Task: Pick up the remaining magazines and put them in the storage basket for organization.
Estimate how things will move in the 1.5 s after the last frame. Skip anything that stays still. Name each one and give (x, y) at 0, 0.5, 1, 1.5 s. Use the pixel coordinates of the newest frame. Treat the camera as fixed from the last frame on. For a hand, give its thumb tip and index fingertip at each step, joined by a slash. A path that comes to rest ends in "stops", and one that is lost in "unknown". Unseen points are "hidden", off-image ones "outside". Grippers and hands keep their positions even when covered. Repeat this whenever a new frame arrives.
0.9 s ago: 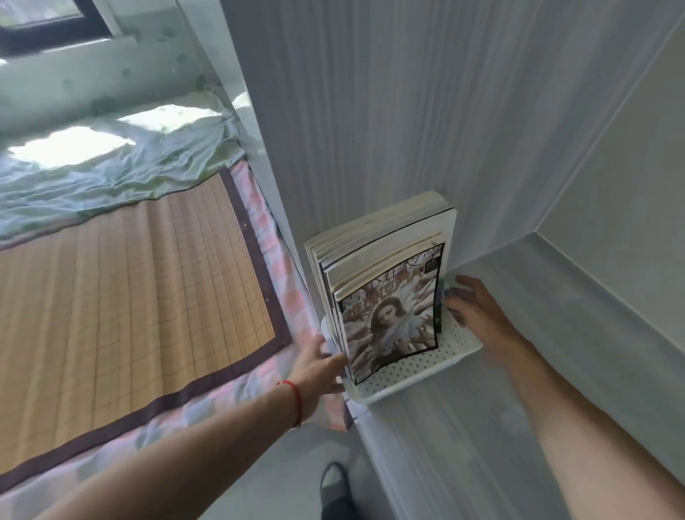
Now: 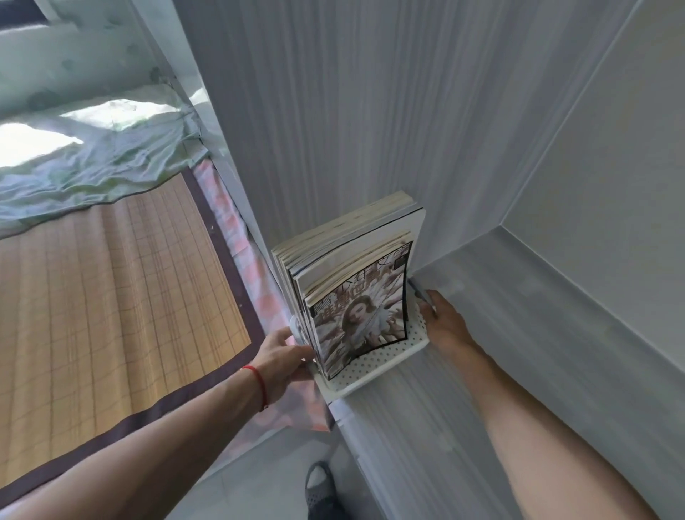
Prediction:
left hand: (320, 355)/(317, 341) (321, 355)/(324, 349) (313, 346)/(321, 344) (313, 348)/(329, 354)
right hand: (424, 299)/(424, 292) (432, 312)/(430, 313) (428, 309)/(430, 310) (427, 323)/(435, 319)

